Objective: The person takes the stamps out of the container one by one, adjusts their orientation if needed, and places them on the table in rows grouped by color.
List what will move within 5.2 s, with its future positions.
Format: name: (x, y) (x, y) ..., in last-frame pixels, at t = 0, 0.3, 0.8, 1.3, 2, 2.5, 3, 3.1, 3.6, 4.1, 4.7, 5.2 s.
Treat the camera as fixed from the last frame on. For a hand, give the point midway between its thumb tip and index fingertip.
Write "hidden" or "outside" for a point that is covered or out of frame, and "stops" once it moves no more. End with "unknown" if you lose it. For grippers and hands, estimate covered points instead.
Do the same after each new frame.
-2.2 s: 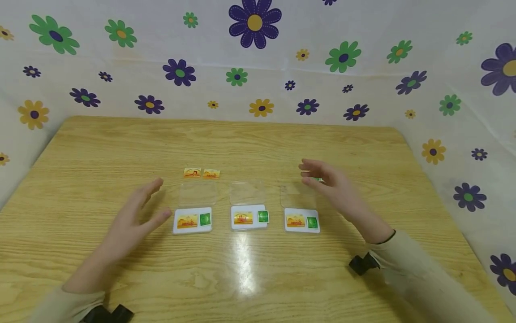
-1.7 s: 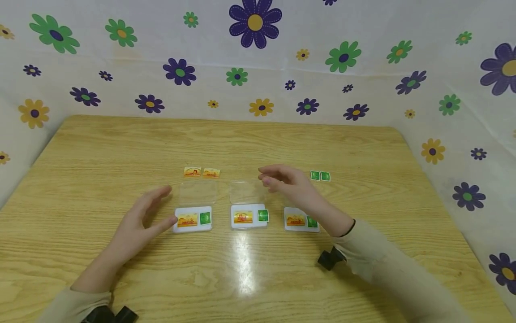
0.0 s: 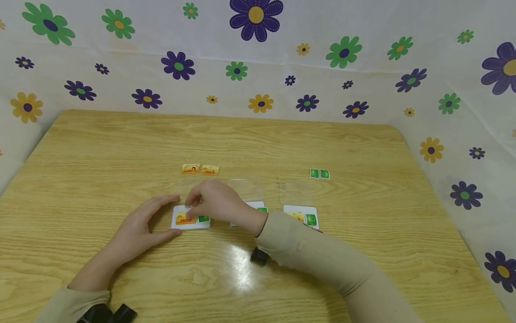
yellow stamp: (185, 218) (187, 218) (187, 220) (188, 209) (211, 177) (227, 167) stops
right hand: (191, 211) (192, 214) (191, 215) (194, 205) (214, 175) (229, 164) (229, 164) (229, 165) (229, 166) (229, 166) (228, 165) (218, 175)

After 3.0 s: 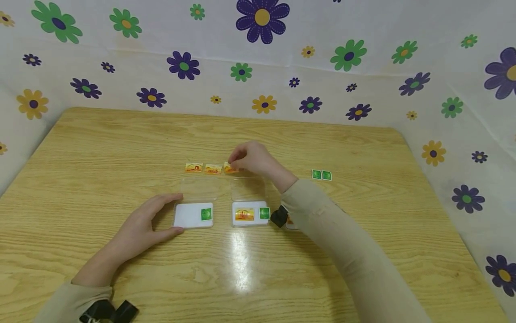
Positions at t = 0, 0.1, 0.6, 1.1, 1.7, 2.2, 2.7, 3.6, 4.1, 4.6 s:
green stamp: (206, 214) (206, 214) (206, 214) (206, 214) (206, 214) (206, 214) (206, 214) (207, 214) (207, 209) (228, 192)
right hand: (232, 164) (232, 165) (232, 166) (232, 167) (231, 165) (221, 175) (211, 199) (210, 213) (211, 208) (231, 192)

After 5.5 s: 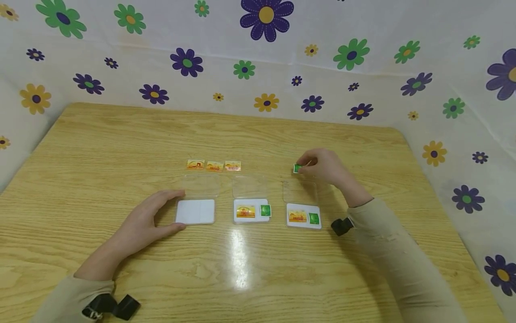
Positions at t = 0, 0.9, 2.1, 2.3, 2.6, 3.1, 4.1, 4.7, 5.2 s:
left hand: (189, 208) (188, 208) (189, 207) (189, 203) (206, 201) (239, 200) (249, 203) stops
right hand: (299, 167) (306, 170) (308, 170) (305, 171) (299, 173) (284, 181) (253, 202) (249, 207) (249, 208)

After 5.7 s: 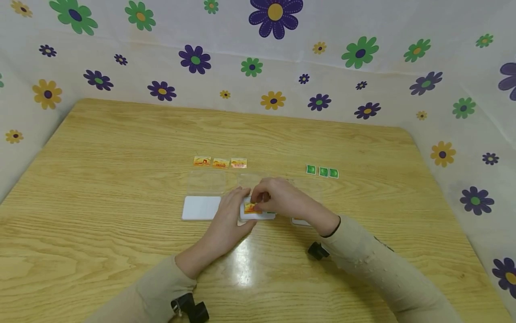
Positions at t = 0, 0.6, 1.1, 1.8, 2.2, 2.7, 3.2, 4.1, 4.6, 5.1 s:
yellow stamp: (253, 208) (262, 173) (257, 164) stops
green stamp: (272, 209) (272, 209) (272, 209) (272, 209) (272, 209) (272, 209) (272, 209) (272, 208) (277, 200) (305, 183)
right hand: (256, 205) (263, 173) (258, 162) (258, 162) (260, 161) (271, 187) (274, 202) (274, 204) (280, 196) (308, 180)

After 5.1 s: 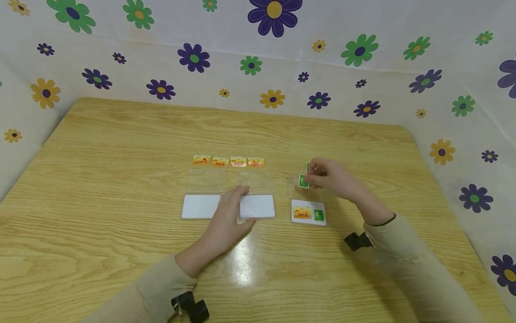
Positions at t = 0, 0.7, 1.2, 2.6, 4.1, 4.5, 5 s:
green stamp: (304, 181) (340, 171) (345, 171) stops
left hand: (254, 202) (254, 203) (254, 203) (254, 203) (271, 201) (294, 205) (300, 206)
right hand: (307, 179) (340, 168) (344, 168) (343, 170) (339, 170) (331, 176) (322, 181)

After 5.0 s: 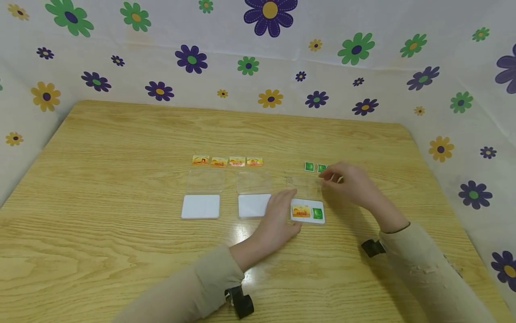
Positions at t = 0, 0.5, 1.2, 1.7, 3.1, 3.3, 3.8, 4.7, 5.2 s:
yellow stamp: (302, 211) (302, 211) (301, 210) (309, 197) (271, 161) stops
right hand: (321, 180) (306, 198) (302, 208) (310, 197) (273, 161) (272, 161) (278, 164) (316, 200) (317, 213)

